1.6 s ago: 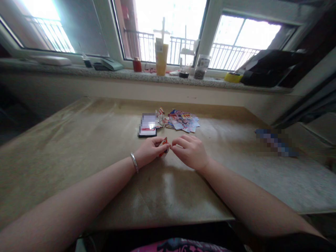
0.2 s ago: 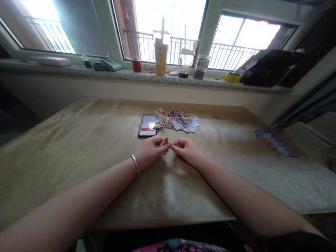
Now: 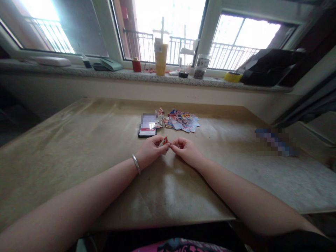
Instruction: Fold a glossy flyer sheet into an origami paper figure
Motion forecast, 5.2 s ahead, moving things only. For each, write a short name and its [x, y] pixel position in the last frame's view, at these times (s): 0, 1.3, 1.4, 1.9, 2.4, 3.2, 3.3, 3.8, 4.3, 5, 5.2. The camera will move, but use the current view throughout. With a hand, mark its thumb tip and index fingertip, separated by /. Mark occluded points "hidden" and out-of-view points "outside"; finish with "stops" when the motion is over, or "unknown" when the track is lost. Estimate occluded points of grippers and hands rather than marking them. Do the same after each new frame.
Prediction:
right hand: [168, 147]/[172, 148] [171, 146]/[172, 148] [170, 147]/[172, 149] [166, 152]/[170, 154] [170, 145]/[175, 149] [171, 146]/[175, 148] [171, 146]/[175, 148] [169, 149]/[171, 147] [169, 146]/[171, 146] [173, 140]/[174, 146] [170, 143]/[173, 145]

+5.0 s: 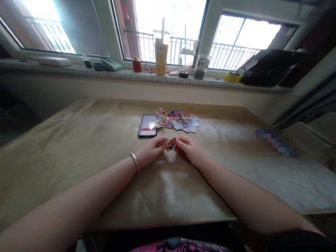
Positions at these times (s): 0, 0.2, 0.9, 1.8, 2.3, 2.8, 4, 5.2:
left hand: [172, 145]/[172, 145] [173, 146]/[172, 145] [172, 145]/[169, 140] [170, 142]/[170, 144] [167, 139]/[163, 141] [168, 143]/[164, 143] [170, 142]/[166, 147] [169, 138]/[164, 144]
right hand: [173, 140]/[174, 146] [171, 143]/[173, 145] [174, 143]/[174, 144] [175, 144]/[176, 143] [177, 142]/[179, 139] [174, 140]/[176, 141] [170, 142]/[171, 145] [173, 139]/[175, 143]

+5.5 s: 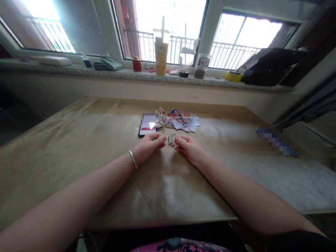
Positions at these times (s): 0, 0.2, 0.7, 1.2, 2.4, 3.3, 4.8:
folded paper crane: [171, 141] [171, 141] [171, 140] [171, 140] [168, 134] [172, 126] [175, 134]
left hand: [169, 138]/[163, 144] [168, 138]/[164, 143] [168, 138]/[163, 143] [168, 138]/[163, 142] [160, 127]/[157, 136] [164, 135]/[161, 134] [160, 137]/[158, 141]
right hand: [174, 138]/[176, 142] [174, 138]/[176, 142] [175, 138]/[177, 142] [176, 138]/[178, 143] [179, 131]/[179, 137] [180, 129]/[181, 133] [179, 132]/[181, 133]

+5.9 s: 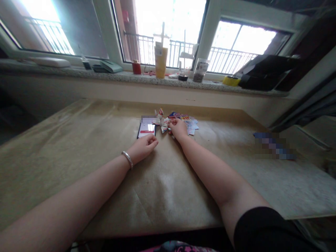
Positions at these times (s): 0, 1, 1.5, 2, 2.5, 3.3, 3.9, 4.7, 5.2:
glossy flyer sheet: [185, 123] [180, 125] [179, 125] [180, 126] [178, 133] [172, 154] [179, 158] [177, 159] [182, 163]
left hand: [159, 142]/[156, 145] [158, 143]/[156, 146] [159, 144]/[158, 147] [159, 144]/[158, 146] [159, 145]/[159, 147] [162, 151]/[167, 146] [161, 157]/[169, 155] [161, 162]/[170, 158] [166, 175]/[177, 160]
right hand: [169, 124]/[169, 124] [185, 134]/[185, 128] [177, 134]/[176, 129] [180, 134]/[180, 135] [180, 148]/[181, 149] [187, 170]/[185, 170] [197, 161]/[195, 163] [183, 149]/[183, 150] [183, 148]/[182, 149]

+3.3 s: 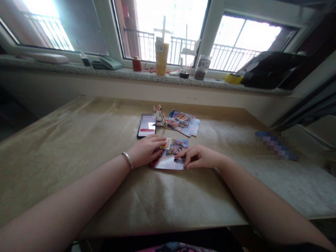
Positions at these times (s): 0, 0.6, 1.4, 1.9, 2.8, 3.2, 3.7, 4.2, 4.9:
glossy flyer sheet: [172, 153] [179, 158] [176, 160] [181, 163] [179, 163] stops
left hand: [162, 150]/[167, 145] [161, 156]/[169, 154] [161, 161]/[171, 157] [166, 174]/[177, 159] [169, 164]/[178, 156] [166, 161]/[173, 156] [163, 158]/[170, 157] stops
right hand: [187, 170]/[185, 170] [198, 161]/[196, 162] [183, 148]/[184, 149] [183, 147]/[182, 148] [189, 152]/[183, 152] [186, 161]/[177, 154] [183, 157]/[173, 153] [180, 159]/[170, 152] [178, 159]/[169, 151]

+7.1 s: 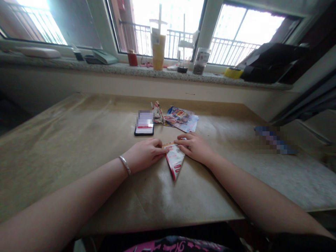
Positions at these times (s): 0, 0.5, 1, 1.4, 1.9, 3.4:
left hand: [165, 154]/[172, 152] [165, 154]/[171, 152] [168, 157]/[173, 152] [167, 156]/[175, 152] [169, 159]/[175, 155] [169, 163]/[181, 160]
right hand: [179, 146]/[174, 143] [179, 146]/[174, 143] [178, 149]/[174, 145] [178, 153]/[174, 153] [181, 154]/[178, 154] [187, 148]/[183, 148]

